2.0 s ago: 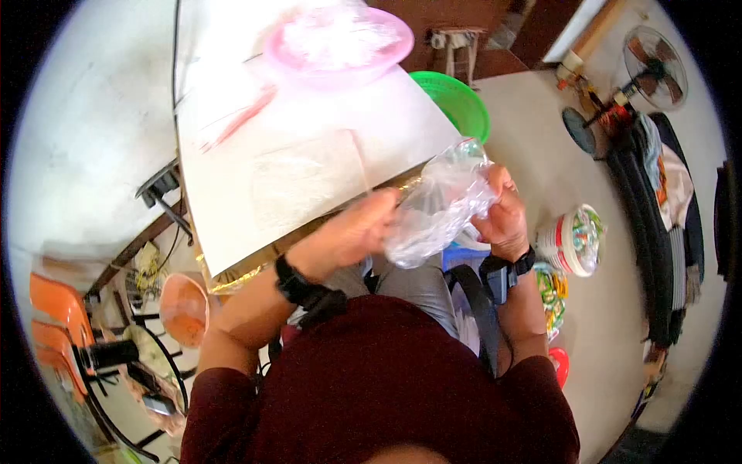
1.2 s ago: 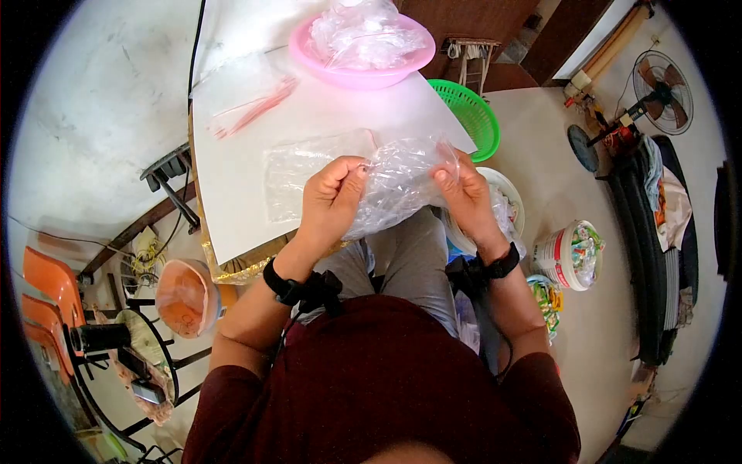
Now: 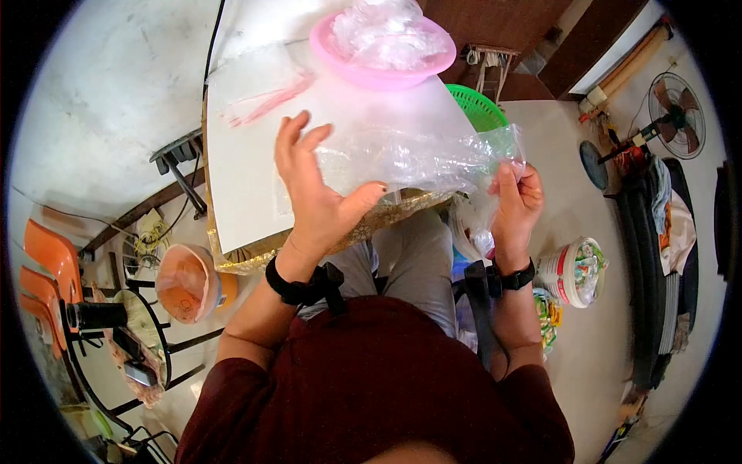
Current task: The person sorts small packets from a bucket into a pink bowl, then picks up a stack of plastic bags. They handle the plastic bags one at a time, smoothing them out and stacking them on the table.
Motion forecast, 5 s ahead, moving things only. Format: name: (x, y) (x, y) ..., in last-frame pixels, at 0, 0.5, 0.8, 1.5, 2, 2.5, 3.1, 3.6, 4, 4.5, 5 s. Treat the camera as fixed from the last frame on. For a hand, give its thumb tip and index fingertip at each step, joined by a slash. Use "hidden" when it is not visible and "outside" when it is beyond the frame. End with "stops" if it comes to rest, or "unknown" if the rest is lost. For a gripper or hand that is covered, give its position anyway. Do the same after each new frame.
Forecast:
crinkled clear zip bag: (420, 160) (424, 155) (403, 173) (374, 185) (372, 182) (344, 175) (335, 172) (346, 180) (340, 169) stops
left hand: (382, 177)/(343, 141) (351, 182)/(359, 186) (301, 149)/(321, 139) (326, 153)/(334, 152) (284, 134)/(298, 137) (274, 129)/(283, 133) (277, 157)/(271, 161) (336, 199)/(333, 161) stops
right hand: (506, 167)/(506, 167) (503, 164)/(500, 170) (484, 167)/(485, 174) (451, 166)/(455, 161) (462, 152)/(466, 146) (412, 154)/(409, 158) (378, 156)/(396, 131) (360, 196)/(363, 164) (498, 188)/(499, 186) (524, 256)/(522, 260) (526, 248)/(521, 247)

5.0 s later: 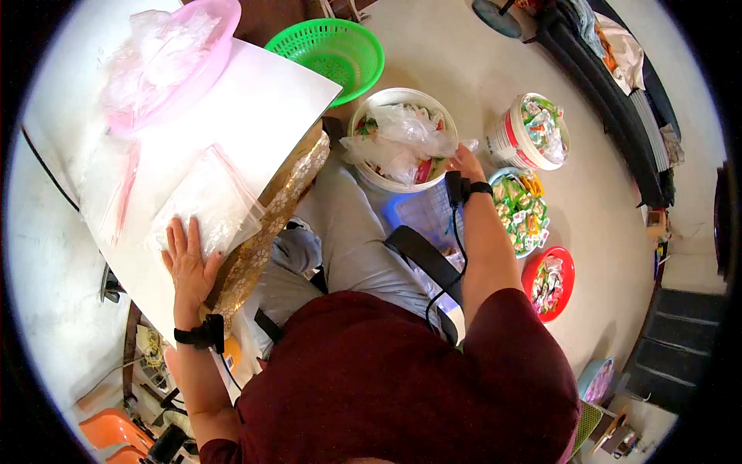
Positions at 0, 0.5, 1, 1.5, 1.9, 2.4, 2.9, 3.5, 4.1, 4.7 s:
crinkled clear zip bag: (423, 131) (450, 87) (370, 88) (288, 150) (268, 150) (263, 134) (225, 123) (231, 188) (235, 182) (227, 189)
left hand: (217, 252)/(190, 220) (218, 254)/(189, 222) (187, 240)/(161, 189) (136, 240)/(139, 229) (108, 256)/(113, 245) (123, 260)/(148, 231) (99, 250)/(107, 247) (151, 275)/(155, 281) (153, 272)/(156, 273) (180, 259)/(154, 231)
right hand: (457, 145)/(452, 146) (480, 93)/(474, 82) (371, 58)/(377, 41) (242, 170)/(231, 132) (239, 149)/(232, 129) (241, 120)/(254, 118) (182, 96)/(190, 82) (215, 178)/(214, 138) (217, 163)/(213, 132) (210, 233)/(191, 193)

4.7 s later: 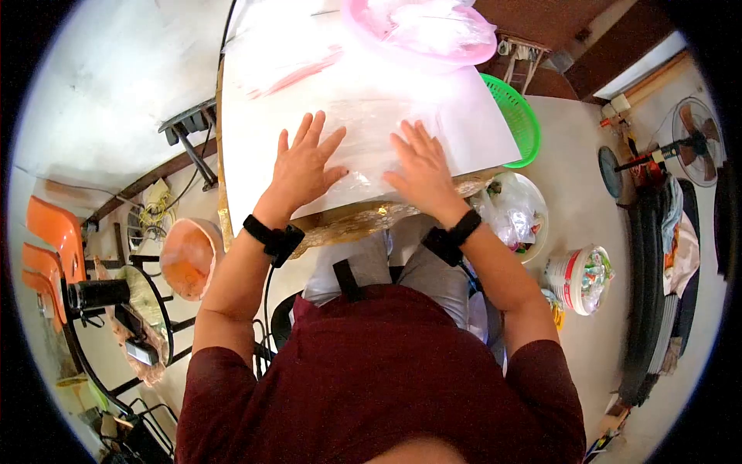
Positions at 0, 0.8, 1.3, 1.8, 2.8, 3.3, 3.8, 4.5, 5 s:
crinkled clear zip bag: (362, 148) (338, 146) (338, 146) (338, 146) (338, 146) hidden hidden hidden hidden
crinkled clear zip bag: hidden (512, 206) (514, 206) (566, 223) (461, 179) (449, 175) (440, 185) (410, 179) (375, 152)
left hand: (339, 167)/(338, 127) (339, 180)/(334, 135) (340, 181)/(333, 135) (329, 162)/(327, 123) (419, 151)/(419, 152) (365, 140)/(367, 142) (374, 134)/(377, 135) (342, 167)/(337, 183) (331, 143)/(327, 119)
right hand: (388, 174)/(398, 133) (527, 200)/(531, 198) (532, 219)/(534, 222) (587, 233)/(583, 231) (520, 180)/(515, 186) (535, 180)/(530, 185) (522, 178)/(512, 187) (482, 157)/(478, 170) (413, 127)/(426, 112)

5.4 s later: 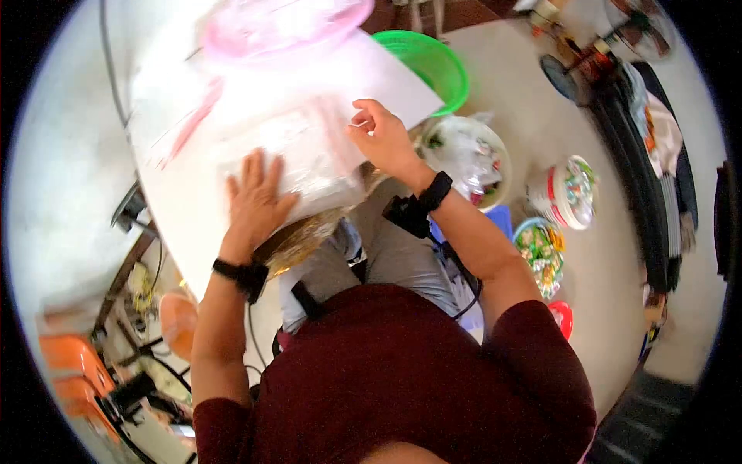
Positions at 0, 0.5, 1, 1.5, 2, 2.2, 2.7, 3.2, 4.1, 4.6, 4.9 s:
crinkled clear zip bag: (299, 160) (284, 170) (284, 170) (284, 170) (284, 170) (284, 170) hidden hidden hidden hidden hidden
crinkled clear zip bag: hidden (461, 139) (463, 141) (491, 124) (450, 109) (390, 122) (347, 134) (328, 135) (282, 150) (267, 164) (267, 164)
crinkled clear zip bag: hidden hidden hidden hidden hidden hidden hidden hidden hidden (459, 157) (493, 151)
left hand: (292, 195)/(276, 158) (290, 196)/(275, 157) (288, 200)/(277, 155) (289, 197)/(278, 154) (281, 175)/(263, 136) (335, 165)/(321, 140) (208, 169)/(227, 168) (228, 205)/(214, 184) (286, 206)/(273, 163) stops
right hand: (349, 130)/(357, 106) (476, 144)/(478, 142) (467, 136)/(470, 136) (503, 128)/(505, 133) (492, 109)/(492, 96) (405, 136)/(409, 105) (385, 126)/(373, 142) (346, 129)/(341, 144) (333, 182)/(333, 157) (465, 174)/(469, 167) (513, 157)/(510, 159)

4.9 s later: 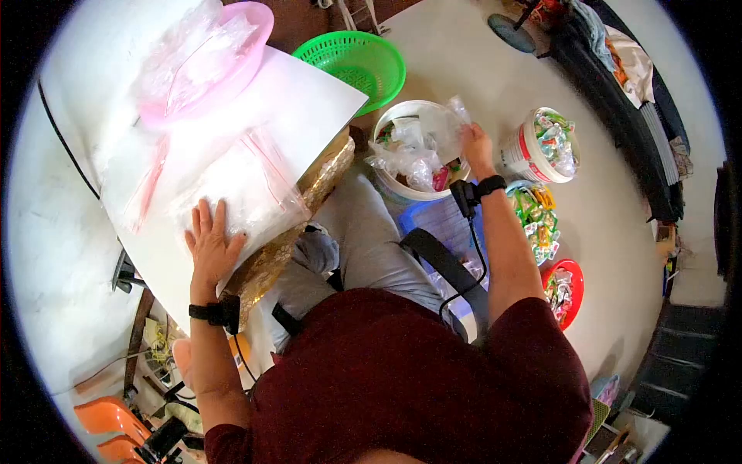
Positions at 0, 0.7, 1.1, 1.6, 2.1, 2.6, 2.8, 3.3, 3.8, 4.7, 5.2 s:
crinkled clear zip bag: (441, 128) (289, 187) (266, 194) (258, 218) (262, 229) (246, 206) (183, 197) (221, 217) (226, 222) (242, 197) (147, 348)
left hand: (241, 238)/(220, 203) (268, 186)/(229, 157) (200, 218)/(191, 207) (190, 235)/(158, 211) (200, 252)/(203, 258) (202, 245)/(205, 247) (132, 237)/(140, 243) (168, 256)/(156, 259) (202, 207)/(184, 187) (214, 194)/(207, 185) (116, 342)/(117, 332)
right hand: (463, 128)/(462, 131) (321, 177)/(318, 182) (339, 141)/(335, 152) (334, 144)/(321, 148) (327, 147)/(332, 152) (308, 138)/(304, 152) (252, 99)/(250, 114) (241, 155)/(250, 160) (239, 201)/(248, 193) (304, 153)/(307, 153) (287, 166)/(291, 164)

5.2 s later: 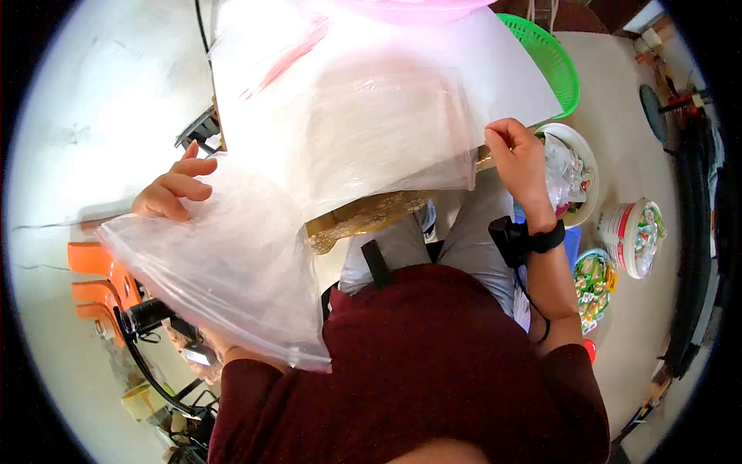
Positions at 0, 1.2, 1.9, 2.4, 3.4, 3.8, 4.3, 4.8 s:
crinkled clear zip bag: (226, 261) (182, 223) (397, 140) (365, 142) hidden hidden hidden hidden
smooth flat clear zip bag: (388, 133) (502, 94) (608, 146) (615, 92) (368, 137) (352, 154) (344, 153) (338, 150)
left hand: (179, 239)/(184, 222) (108, 201)/(145, 162) (400, 115)/(398, 88) (362, 111)/(356, 97) (313, 177)/(335, 170) (337, 204)/(340, 200) (266, 118)/(264, 78) (278, 64)/(273, 33)
right hand: (489, 133)/(489, 133) (562, 137)/(561, 116) (640, 189)/(638, 173) (636, 152)/(632, 132) (404, 212)/(392, 204) (417, 211)/(406, 202) (389, 200)/(379, 190) (388, 191)/(379, 183)

